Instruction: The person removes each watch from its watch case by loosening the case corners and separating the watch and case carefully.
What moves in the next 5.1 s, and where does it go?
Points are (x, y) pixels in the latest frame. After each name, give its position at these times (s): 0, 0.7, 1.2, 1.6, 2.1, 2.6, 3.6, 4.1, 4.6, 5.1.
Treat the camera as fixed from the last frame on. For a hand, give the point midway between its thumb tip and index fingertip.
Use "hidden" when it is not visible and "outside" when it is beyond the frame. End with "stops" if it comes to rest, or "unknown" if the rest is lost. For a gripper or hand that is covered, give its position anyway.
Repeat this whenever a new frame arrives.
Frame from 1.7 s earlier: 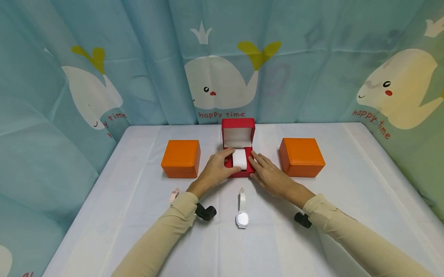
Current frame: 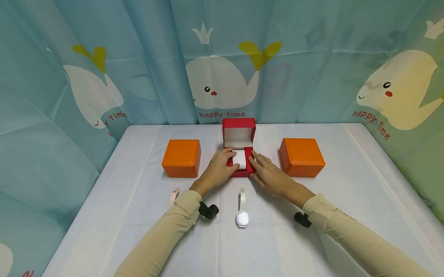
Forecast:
right hand: (250, 167) (250, 166) (252, 134) (244, 121) (242, 122) (242, 127) (243, 135) (244, 141) (245, 142) (245, 146)

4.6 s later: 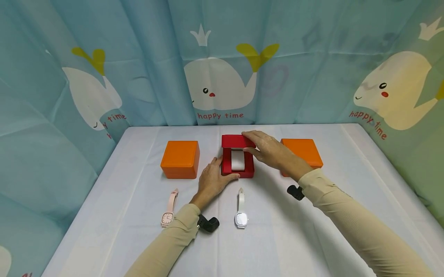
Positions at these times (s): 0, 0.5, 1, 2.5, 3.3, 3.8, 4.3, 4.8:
right hand: (244, 143) (244, 147) (244, 150) (244, 162) (244, 164) (244, 167) (245, 167) (250, 170)

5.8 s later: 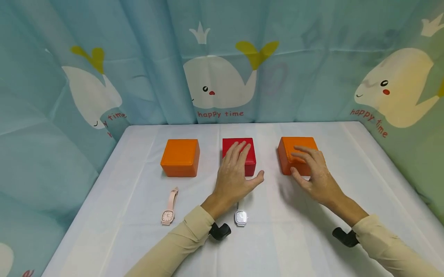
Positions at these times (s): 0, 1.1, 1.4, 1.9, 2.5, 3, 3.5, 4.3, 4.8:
left hand: (256, 158) (290, 165) (289, 164) (288, 166) stops
right hand: (292, 163) (303, 154) (300, 155) (301, 154) (300, 154) (300, 149) (301, 147) (302, 141) (305, 133)

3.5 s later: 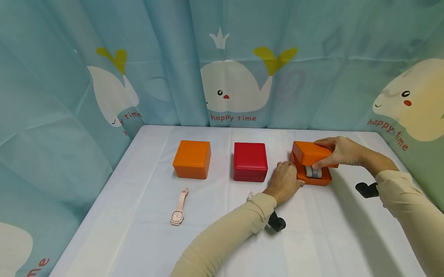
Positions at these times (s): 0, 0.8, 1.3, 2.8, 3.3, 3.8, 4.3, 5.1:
left hand: (300, 176) (299, 177) (299, 175) (300, 175) (303, 172) (307, 174) (306, 194) (306, 191)
right hand: (315, 154) (317, 149) (320, 140) (319, 134) (333, 134) (326, 160) (312, 165) (312, 166)

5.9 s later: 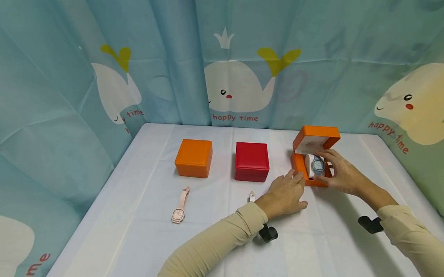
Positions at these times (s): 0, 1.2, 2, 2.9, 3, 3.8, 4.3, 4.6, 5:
blue-grey wristwatch: (318, 165) (325, 166) (327, 171) (322, 180) (321, 181) (314, 194) (311, 197) stops
white watch cushion: (314, 166) (320, 165) (322, 169) (316, 179) (315, 180) (308, 195) (306, 198) stops
left hand: (307, 192) (310, 189) (310, 187) (307, 182) (309, 185) (307, 190) (305, 196) stops
right hand: (314, 167) (323, 167) (325, 172) (319, 183) (317, 185) (309, 197) (305, 199) stops

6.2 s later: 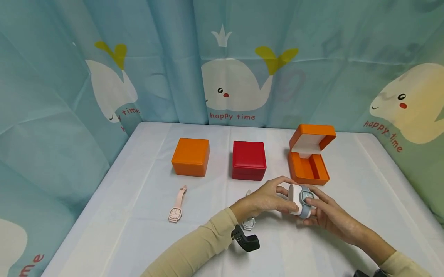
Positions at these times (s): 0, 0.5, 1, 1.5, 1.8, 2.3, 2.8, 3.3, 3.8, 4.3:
blue-grey wristwatch: (307, 200) (308, 201) (308, 202) (309, 201) (310, 202) (312, 205) (311, 217) (320, 217) stops
left hand: (299, 198) (298, 198) (299, 200) (296, 198) (296, 197) (293, 194) stops
right hand: (305, 192) (306, 193) (305, 193) (310, 193) (309, 195) (311, 196) (309, 204) (318, 207) stops

